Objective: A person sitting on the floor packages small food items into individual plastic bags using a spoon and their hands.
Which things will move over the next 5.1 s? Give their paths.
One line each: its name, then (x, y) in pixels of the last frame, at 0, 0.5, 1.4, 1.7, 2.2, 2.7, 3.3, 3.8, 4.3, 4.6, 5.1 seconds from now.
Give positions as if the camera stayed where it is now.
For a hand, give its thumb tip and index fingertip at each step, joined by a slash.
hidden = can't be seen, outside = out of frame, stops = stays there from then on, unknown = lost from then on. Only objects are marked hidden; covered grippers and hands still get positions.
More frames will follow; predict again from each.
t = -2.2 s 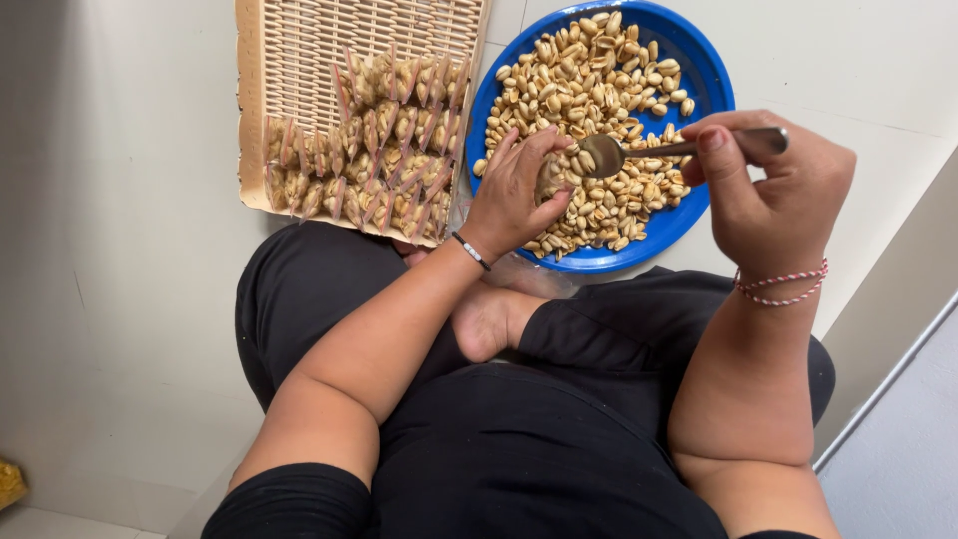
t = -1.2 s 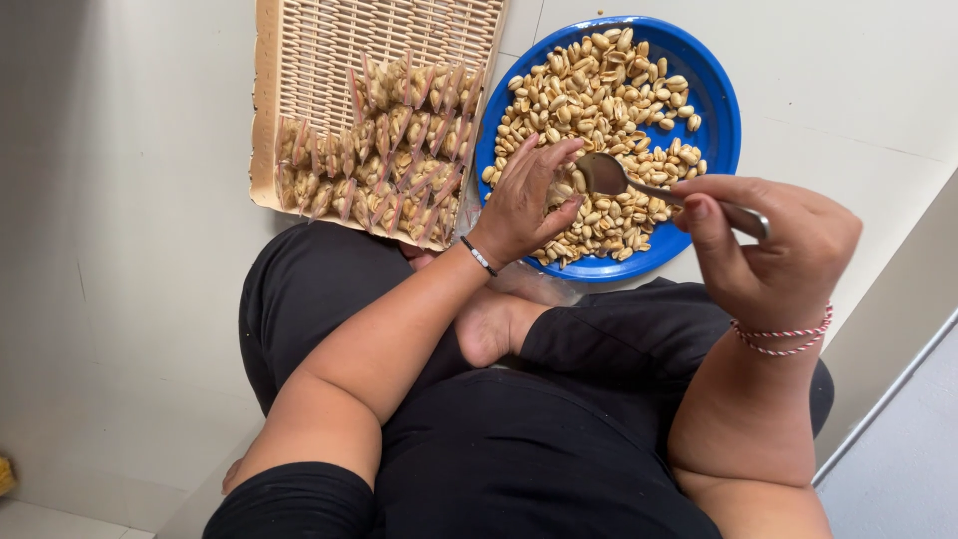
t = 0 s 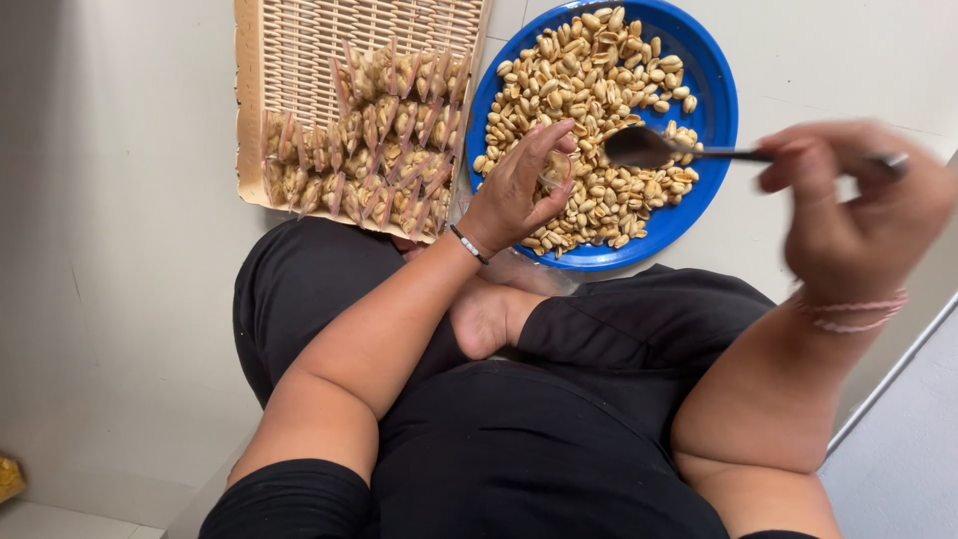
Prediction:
metal spoon: (726, 153) (682, 125) (717, 121) (663, 146) (696, 133) (665, 147) (649, 167) (650, 171) (673, 146) (669, 147) (683, 137)
left hand: (564, 184)/(568, 121) (564, 185)/(574, 124) (560, 189)/(565, 117) (558, 192)/(563, 120) (559, 191)/(567, 120) (561, 186)/(565, 118) (564, 182)/(563, 120) (575, 185)/(562, 116) (549, 178)/(555, 105) (549, 186)/(557, 105) (538, 180)/(555, 96)
right hand: (795, 129)/(783, 136) (723, 86)/(705, 103) (809, 70)/(769, 85) (712, 115)/(696, 126) (771, 91)/(743, 105) (719, 123)/(703, 127) (693, 158)/(684, 162) (683, 167)/(677, 167) (722, 120)/(706, 131) (711, 122)/(701, 131) (746, 103)/(727, 114)

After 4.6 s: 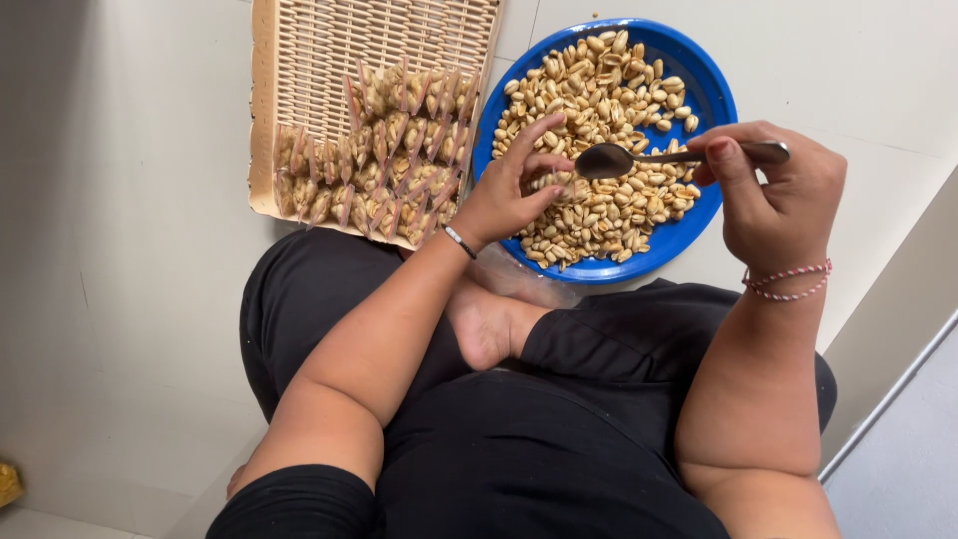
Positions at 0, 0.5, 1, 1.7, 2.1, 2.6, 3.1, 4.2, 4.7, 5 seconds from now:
metal spoon: (668, 157) (681, 148) (679, 140) (697, 141) (699, 135) (703, 133) (709, 132) (701, 136) (634, 148) (652, 145)
small clear plastic bag of peanuts: (563, 184) (565, 183) (567, 179) (545, 178) (549, 187) (547, 180) (552, 179) (537, 172) (546, 177) (552, 180)
left hand: (551, 195)/(559, 117) (540, 189)/(557, 109) (550, 182)/(555, 125) (550, 190)/(558, 148) (543, 205)/(581, 147) (539, 196)/(575, 123) (553, 190)/(572, 109) (536, 180)/(550, 119) stops
right hand: (708, 133)/(698, 142) (742, 115)/(724, 126) (735, 107)/(720, 118) (745, 106)/(732, 122) (742, 106)/(735, 118) (744, 104)/(739, 118) (748, 108)/(744, 116) (755, 111)/(740, 122) (675, 127)/(664, 134) (700, 123)/(687, 128)

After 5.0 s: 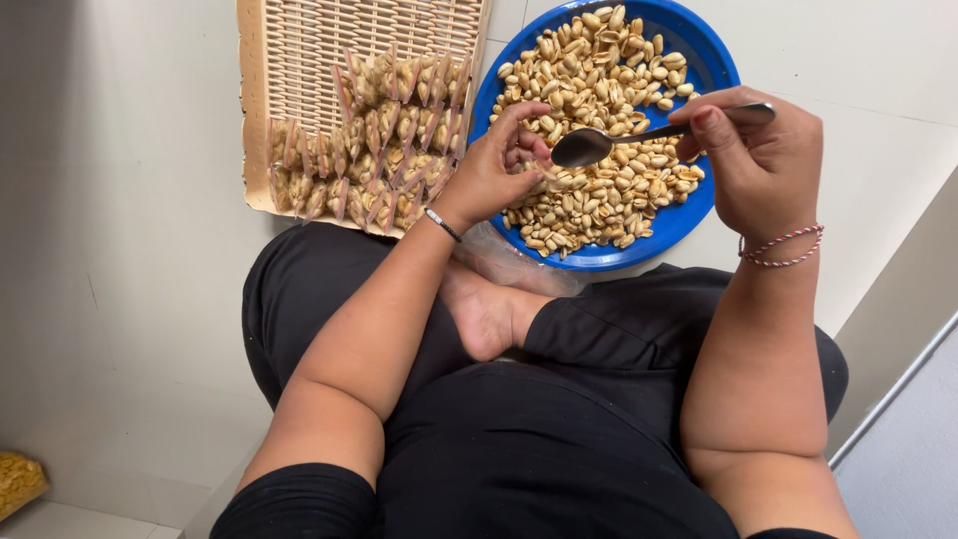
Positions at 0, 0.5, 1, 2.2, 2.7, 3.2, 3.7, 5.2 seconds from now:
metal spoon: (647, 135) (631, 133) (624, 139) (614, 175) stops
left hand: (534, 178)/(546, 112) (533, 181)/(550, 109) (530, 186)/(520, 164) (532, 179)/(543, 172) (543, 192)/(552, 177) (537, 179)/(548, 179) (540, 180)/(547, 169) (546, 177)/(548, 177)
right hand: (694, 110)/(681, 115) (681, 109)/(668, 114) (671, 116)/(659, 119) (569, 171)/(558, 173) (551, 194)/(557, 183) (557, 175)/(556, 185) (558, 187)/(564, 181) (557, 186)/(562, 181)

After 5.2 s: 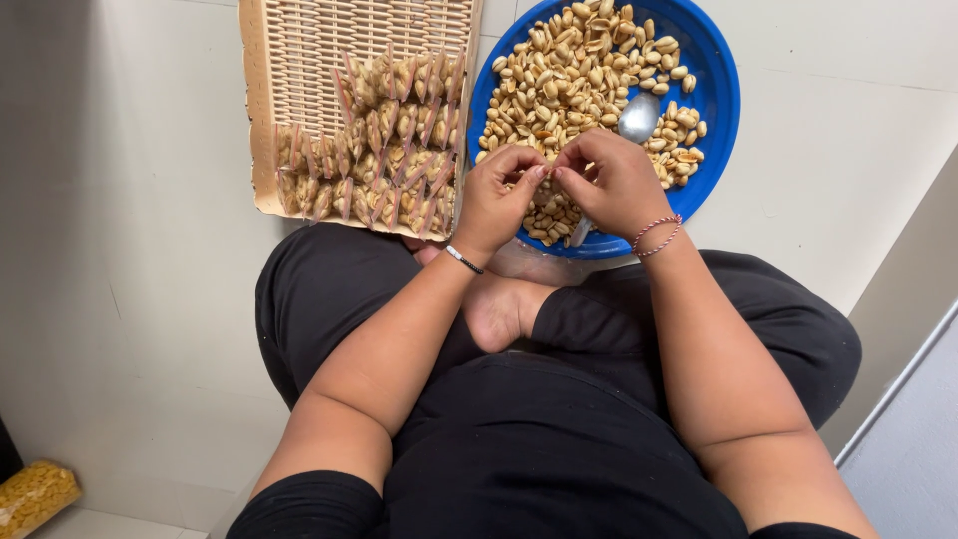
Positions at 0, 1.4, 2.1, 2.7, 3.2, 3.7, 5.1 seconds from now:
small clear plastic bag of peanuts: (548, 178) (539, 153) (562, 157) (558, 156) (545, 152) (551, 151) hidden
left hand: (546, 167)/(548, 167) (547, 160)/(539, 126) (557, 172)/(545, 151) (554, 170)/(541, 139) (544, 153)/(534, 145) (541, 168)/(542, 154) (329, 74)/(315, 83)
right hand: (559, 175)/(563, 170) (549, 187)/(559, 159) (568, 187)/(582, 164) (563, 179)/(565, 140) (569, 159)/(557, 135) (557, 171)/(563, 151) (502, 245)/(511, 239)

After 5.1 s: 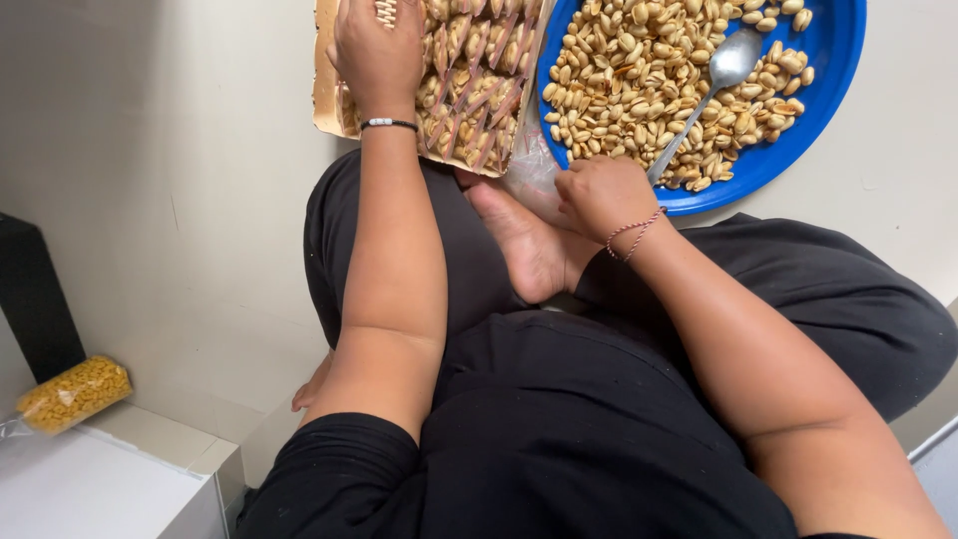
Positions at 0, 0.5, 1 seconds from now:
empty clear plastic bag: (551, 183) (623, 125) (657, 104)
left hand: outside/(389, 1) (586, 94)/(595, 68) (632, 87)/(630, 87)
right hand: (566, 200)/(577, 194) (654, 139)/(657, 125) (690, 89)/(721, 71)

